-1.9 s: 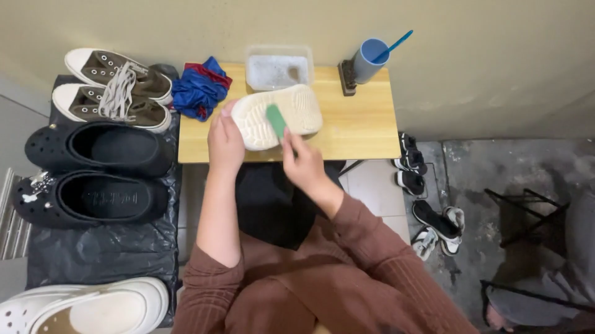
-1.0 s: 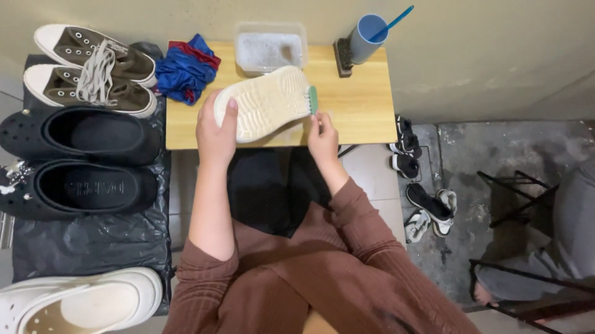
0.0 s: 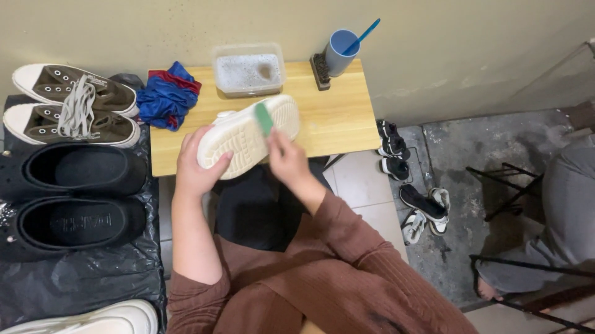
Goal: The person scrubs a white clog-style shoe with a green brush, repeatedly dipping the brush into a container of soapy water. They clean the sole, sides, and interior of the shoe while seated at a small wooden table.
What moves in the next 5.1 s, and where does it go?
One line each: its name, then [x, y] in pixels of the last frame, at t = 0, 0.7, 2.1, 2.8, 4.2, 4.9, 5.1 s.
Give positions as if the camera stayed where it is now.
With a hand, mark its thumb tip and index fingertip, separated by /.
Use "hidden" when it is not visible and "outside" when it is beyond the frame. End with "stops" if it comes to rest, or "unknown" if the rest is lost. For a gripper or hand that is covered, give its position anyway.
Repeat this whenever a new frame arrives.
white clog shoe: [248, 136] [251, 140] [240, 132] [241, 132] [241, 131] [238, 130] [245, 129]
green scrub brush: [266, 123] [267, 125] [296, 125] [297, 127] [296, 122] [277, 114] [236, 139]
left hand: [232, 155]/[210, 124] [239, 167]/[223, 134] [214, 146]/[195, 124] [216, 145]/[198, 124] [220, 146]/[199, 125] [218, 144]/[195, 123] [226, 144]/[202, 120]
right hand: [265, 142]/[266, 134] [271, 146]/[270, 145] [296, 136]/[295, 140] [294, 139]/[293, 142] [292, 134]/[293, 136] [278, 130]/[278, 123] [250, 155]/[246, 144]

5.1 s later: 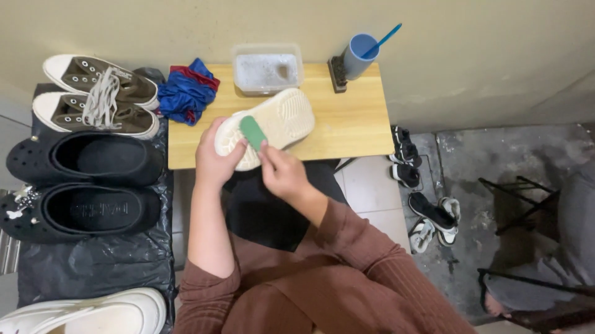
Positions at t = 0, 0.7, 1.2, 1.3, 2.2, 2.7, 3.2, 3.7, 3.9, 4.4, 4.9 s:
white clog shoe: [266, 128] [270, 137] [277, 141] [277, 139] [274, 126] [274, 114] [269, 113] [269, 115] [271, 116] [273, 119] [269, 115]
green scrub brush: [256, 137] [332, 111] [291, 79] [289, 79] [290, 79] [270, 121] [264, 125] [299, 114] [253, 130] [252, 123] [259, 127]
left hand: [247, 142]/[226, 117] [248, 177]/[230, 120] [226, 168]/[246, 143] [231, 164]/[247, 143] [254, 142]/[237, 125] [244, 119]/[222, 115] [241, 118]/[216, 113] [242, 119]/[216, 113] [231, 117]/[217, 113] [230, 124]/[219, 114] [235, 123]/[221, 115]
right hand: [268, 153]/[265, 143] [336, 119]/[335, 119] [300, 85]/[295, 83] [298, 84]/[294, 87] [297, 88]/[298, 86] [278, 142]/[276, 131] [270, 149]/[271, 133] [301, 139]/[302, 124] [260, 153]/[257, 136] [261, 143]/[258, 131] [269, 146]/[263, 134]

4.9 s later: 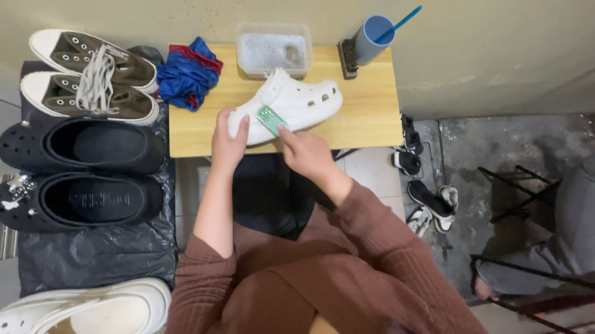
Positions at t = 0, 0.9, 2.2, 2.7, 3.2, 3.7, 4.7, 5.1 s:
white clog shoe: [284, 109] [289, 117] [297, 125] [288, 127] [288, 128] [291, 124] stops
green scrub brush: [275, 123] [304, 121] [356, 111] [334, 116] [290, 146] [318, 111] [310, 114] [312, 131]
left hand: [248, 118]/[233, 108] [265, 140]/[244, 123] [271, 157]/[249, 108] [294, 143]/[277, 111] [286, 149]/[270, 103] [294, 150]/[265, 101] stops
right hand: [285, 144]/[279, 130] [305, 143]/[309, 128] [353, 130]/[356, 119] [332, 132]/[335, 124] [301, 162]/[295, 153] [327, 132]/[322, 120] [314, 134]/[312, 123] [312, 149]/[311, 145]

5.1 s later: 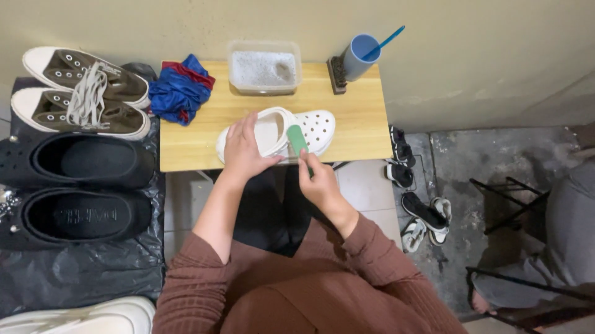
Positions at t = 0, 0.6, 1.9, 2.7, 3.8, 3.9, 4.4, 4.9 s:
white clog shoe: [276, 135] [275, 142] [272, 141] [275, 138] [270, 143] [268, 142] [261, 147] [268, 145]
green scrub brush: [298, 145] [281, 108] [287, 126] [330, 122] [303, 74] [295, 75] [282, 71] [292, 130]
left hand: [279, 162]/[253, 116] [282, 165]/[259, 126] [279, 164]/[257, 127] [282, 162]/[257, 125] [281, 155]/[270, 135] [281, 154]/[274, 137] [285, 136]/[283, 118] [242, 137]/[234, 135]
right hand: [299, 162]/[298, 158] [287, 113]/[288, 114] [297, 135]/[294, 134] [339, 134]/[337, 127] [307, 74]/[306, 77] [301, 79]/[299, 81] [286, 77]/[287, 75] [301, 140]/[300, 141]

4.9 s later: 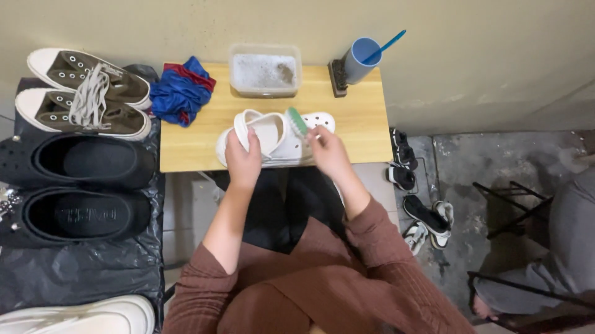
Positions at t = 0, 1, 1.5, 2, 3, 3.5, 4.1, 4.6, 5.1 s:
white clog shoe: [276, 139] [278, 135] [276, 132] [280, 136] [273, 139] [281, 136] [215, 132] [244, 143] [246, 148]
green scrub brush: [300, 125] [301, 116] [300, 114] [299, 127] [342, 113] [352, 106] [280, 83] [287, 75] [281, 142]
left hand: [251, 131]/[243, 129] [270, 130]/[255, 109] [271, 128]/[254, 104] [273, 132]/[256, 107] [286, 127]/[294, 130] [266, 129]/[274, 124] [215, 125]/[209, 107] [242, 137]/[236, 121] [266, 179]/[253, 121]
right hand: [310, 136]/[308, 136] [301, 130]/[304, 133] [299, 129]/[300, 129] [298, 147]/[298, 142] [346, 125]/[345, 123] [356, 119]/[354, 118] [285, 88]/[283, 85] [295, 81]/[294, 84] [293, 144]/[287, 135]

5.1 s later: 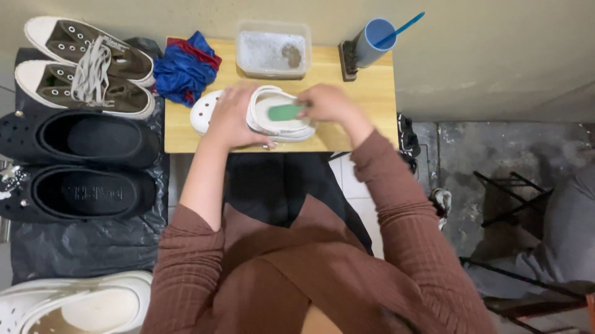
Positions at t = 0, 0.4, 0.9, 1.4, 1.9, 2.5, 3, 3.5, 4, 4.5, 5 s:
green scrub brush: [289, 111] [300, 109] [299, 111] [283, 104] [283, 116] [281, 119] [276, 117] [269, 112] [268, 120] [285, 120] [302, 51]
left hand: [272, 149]/[260, 87] [271, 143]/[265, 97] [272, 142]/[269, 99] [269, 141]/[266, 95] [265, 140]/[261, 94] [268, 142]/[263, 96] [270, 142]/[267, 95] [269, 140]/[264, 96] [270, 144]/[265, 97] [267, 138]/[263, 91] [268, 136]/[261, 89]
right hand: [301, 114]/[295, 104] [313, 110]/[313, 108] [310, 114]/[311, 112] [299, 111]/[299, 106] [298, 112]/[297, 115] [296, 113]/[296, 118] [283, 118]/[282, 118] [270, 118]/[271, 121] [268, 120]/[269, 128] [285, 113]/[284, 122] [304, 59]/[312, 62]

